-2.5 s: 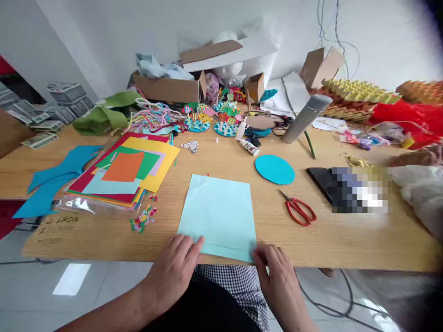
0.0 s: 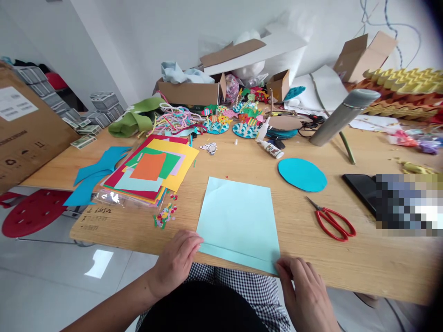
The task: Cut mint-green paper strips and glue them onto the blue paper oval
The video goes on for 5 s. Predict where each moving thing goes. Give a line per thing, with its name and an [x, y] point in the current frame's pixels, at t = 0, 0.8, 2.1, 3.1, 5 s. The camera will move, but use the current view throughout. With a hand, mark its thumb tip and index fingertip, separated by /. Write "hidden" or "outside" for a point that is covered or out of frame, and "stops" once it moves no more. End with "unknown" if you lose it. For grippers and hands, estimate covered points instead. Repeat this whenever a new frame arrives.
mint-green paper sheet: [239, 222] [232, 219] [230, 219] [228, 220] [237, 220]
left hand: [196, 245]/[205, 242] [193, 246]/[207, 250] [219, 279]/[237, 257] [222, 272]/[243, 255] unknown
right hand: [276, 268]/[279, 270] [281, 264]/[279, 273] [279, 262]/[282, 272] [254, 297]/[264, 267] unknown

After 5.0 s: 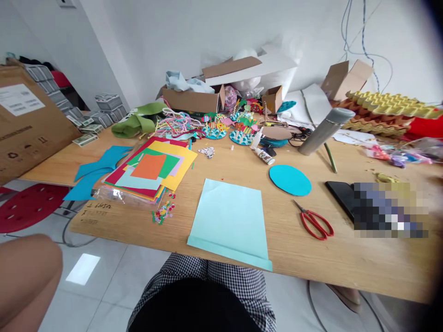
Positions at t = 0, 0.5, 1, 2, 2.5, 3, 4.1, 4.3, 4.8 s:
mint-green paper sheet: [230, 221] [230, 221] [229, 223] [231, 178] [249, 195] [248, 202] [250, 216] [250, 216] [258, 190]

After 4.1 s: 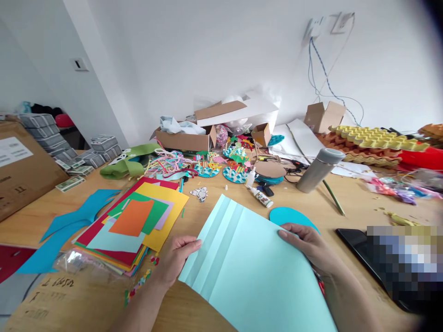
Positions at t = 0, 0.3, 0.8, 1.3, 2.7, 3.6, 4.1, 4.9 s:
mint-green paper sheet: [255, 272] [256, 272] [260, 235] [223, 241] [243, 197] [215, 213] [205, 209] [208, 212]
left hand: [203, 241]/[189, 257] [202, 240]/[189, 257] [192, 227]/[186, 211] [184, 223]/[191, 210] [257, 328]/[274, 307] [189, 224]/[199, 207] [191, 224]/[200, 208] [195, 222]/[191, 205]
right hand: [279, 233]/[276, 236] [279, 233]/[276, 236] [295, 217]/[291, 217] [194, 299]/[198, 306] [303, 209]/[286, 210] [275, 247]/[266, 261] [290, 226]/[279, 231] [288, 219]/[277, 218]

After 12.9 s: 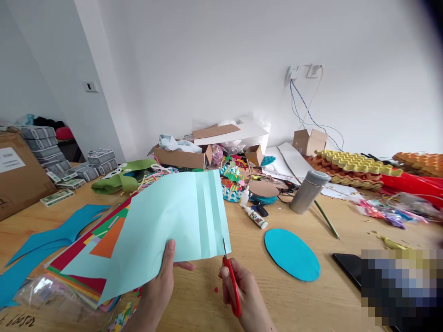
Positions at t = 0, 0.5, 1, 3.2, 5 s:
red-handled scissors: [230, 277] [232, 278] [232, 279] [235, 274] [238, 271]
right hand: [221, 263]/[225, 282] [220, 264]/[225, 282] [218, 266]/[224, 283] [222, 262]/[223, 277] [229, 257]/[231, 278]

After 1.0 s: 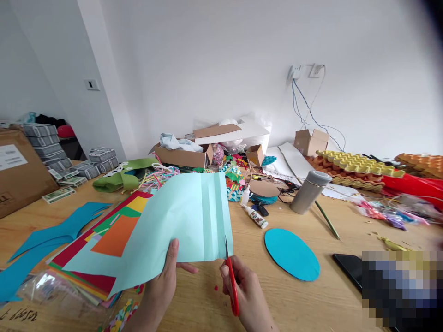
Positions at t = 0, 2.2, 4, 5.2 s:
mint-green paper sheet: [176, 227] [177, 229] [180, 230] [184, 233]
red-handled scissors: [232, 278] [235, 273] [238, 270] [241, 269]
left hand: [180, 239]/[174, 230] [184, 242]/[183, 249] [188, 245]/[189, 255] [191, 247]/[195, 256]
right hand: [218, 264]/[225, 281] [222, 261]/[223, 275] [229, 255]/[231, 276] [232, 255]/[233, 274]

